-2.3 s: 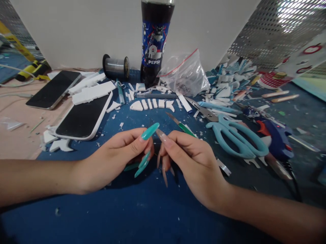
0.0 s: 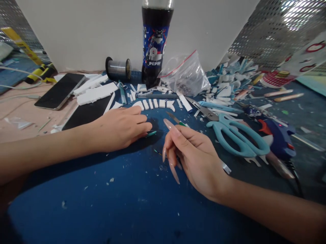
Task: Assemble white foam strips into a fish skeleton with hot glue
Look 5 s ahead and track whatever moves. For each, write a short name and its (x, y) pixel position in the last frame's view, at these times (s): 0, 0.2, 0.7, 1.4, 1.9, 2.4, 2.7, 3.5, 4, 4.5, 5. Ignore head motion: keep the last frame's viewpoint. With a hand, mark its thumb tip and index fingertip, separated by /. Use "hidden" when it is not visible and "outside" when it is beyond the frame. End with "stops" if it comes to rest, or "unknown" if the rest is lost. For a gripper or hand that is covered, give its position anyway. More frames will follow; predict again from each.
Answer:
left hand: (145, 132)/(136, 135) (140, 132)/(140, 136) (143, 135)/(141, 141) (152, 129)/(138, 139) (153, 131)/(144, 147) (152, 128)/(142, 147) (152, 129)/(142, 146) stops
right hand: (167, 126)/(168, 152) (166, 128)/(167, 152) (167, 127)/(167, 153) (174, 125)/(173, 152) (179, 125)/(176, 153) (173, 130)/(170, 156) (173, 133)/(171, 158) (171, 133)/(169, 158) (171, 130)/(171, 157) (171, 129)/(169, 156) (171, 128)/(170, 155)

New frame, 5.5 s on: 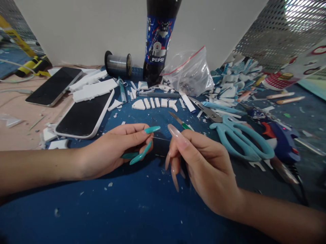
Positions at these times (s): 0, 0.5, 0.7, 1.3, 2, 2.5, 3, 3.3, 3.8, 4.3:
clear fishing line with tiny beads: (160, 156) (158, 154) (159, 156) (154, 142) (158, 146) (155, 144) (156, 150) (155, 151) stops
left hand: (154, 130)/(145, 146) (153, 130)/(145, 144) (154, 129)/(141, 148) (143, 131)/(136, 144) (142, 133)/(135, 147) (139, 111)/(118, 127) (135, 131)/(124, 133) (134, 131)/(130, 136) (140, 132)/(129, 132) (138, 132)/(130, 137)
right hand: (176, 134)/(173, 162) (168, 133)/(176, 164) (167, 133)/(175, 165) (180, 128)/(159, 153) (166, 138)/(170, 163) (164, 136)/(167, 156) stops

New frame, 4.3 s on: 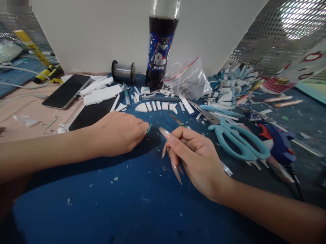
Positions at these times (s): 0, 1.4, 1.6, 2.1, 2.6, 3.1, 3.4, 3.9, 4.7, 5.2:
clear fishing line with tiny beads: (157, 148) (159, 147) (159, 147) (160, 146) (159, 145) (159, 144) (159, 143) (159, 142) (157, 147) (157, 148)
left hand: (141, 132)/(134, 137) (156, 133)/(144, 150) (155, 131)/(144, 148) (157, 132)/(145, 149) (157, 134)/(145, 150) (158, 132)/(144, 151) (165, 150)/(147, 158) (157, 157)/(144, 159) (154, 149)/(144, 151) (154, 151)/(144, 153)
right hand: (166, 133)/(168, 151) (169, 136)/(174, 157) (168, 134)/(177, 159) (167, 133)/(174, 158) (165, 135)/(173, 158) (160, 135)/(166, 153) (160, 139)/(164, 152) (170, 132)/(176, 152) (170, 136)/(178, 154) (165, 138)/(174, 155)

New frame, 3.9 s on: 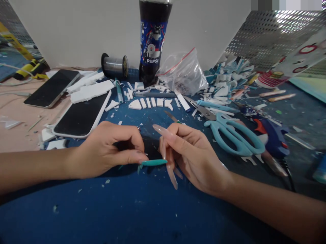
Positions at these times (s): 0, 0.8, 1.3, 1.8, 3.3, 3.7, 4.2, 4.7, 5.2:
clear fishing line with tiny beads: (152, 141) (149, 147) (149, 148) hidden hidden hidden (155, 157) (155, 157) (153, 155)
left hand: (150, 158)/(137, 159) (146, 149)/(136, 152) (147, 151)/(137, 154) (149, 142)/(139, 146) (143, 131)/(130, 143) (142, 129)/(133, 143) (142, 132)/(135, 137) (141, 136)/(137, 140) (139, 130)/(134, 138)
right hand: (163, 130)/(170, 152) (162, 134)/(172, 154) (157, 137)/(168, 155) (149, 140)/(158, 154) (175, 126)/(145, 150) (148, 141)/(158, 156) (163, 125)/(168, 149) (167, 122)/(172, 145) (170, 125)/(172, 148)

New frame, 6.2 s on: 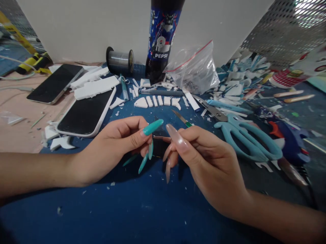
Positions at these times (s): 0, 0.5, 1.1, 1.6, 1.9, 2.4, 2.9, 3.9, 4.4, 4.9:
left hand: (153, 132)/(144, 147) (153, 131)/(146, 146) (153, 130)/(147, 145) (153, 130)/(146, 147) (153, 130)/(146, 146) (155, 130)/(146, 147) (154, 129)/(147, 150) (149, 133)/(137, 146) (153, 116)/(148, 117) (144, 118)/(147, 124)
right hand: (173, 135)/(172, 157) (172, 137)/(172, 156) (173, 135)/(172, 156) (172, 135)/(173, 156) (172, 136)/(171, 156) (171, 136)/(172, 157) (162, 140)/(167, 162) (168, 140)/(167, 164) (176, 126)/(177, 150) (177, 128)/(178, 152)

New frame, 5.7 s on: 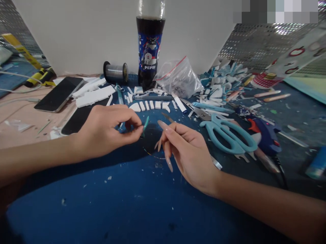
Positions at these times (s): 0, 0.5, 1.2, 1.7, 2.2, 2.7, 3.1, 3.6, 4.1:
clear fishing line with tiny beads: (153, 155) (148, 150) (148, 149) (148, 150) (147, 150) (145, 154) (147, 157) (147, 156) (150, 155)
left hand: (139, 125)/(135, 131) (142, 126)/(135, 147) (148, 128)/(141, 141) (147, 129)/(143, 142) (147, 127)/(138, 142) (141, 131)/(135, 143) (143, 132)/(133, 145) (143, 135)/(133, 147) (146, 142)/(135, 154)
right hand: (161, 125)/(165, 145) (161, 127)/(162, 147) (157, 129)/(159, 147) (155, 131)/(158, 149) (152, 132)/(157, 154) (163, 125)/(150, 146) (160, 128)/(162, 150) (168, 123)/(160, 142) (157, 128)/(162, 149)

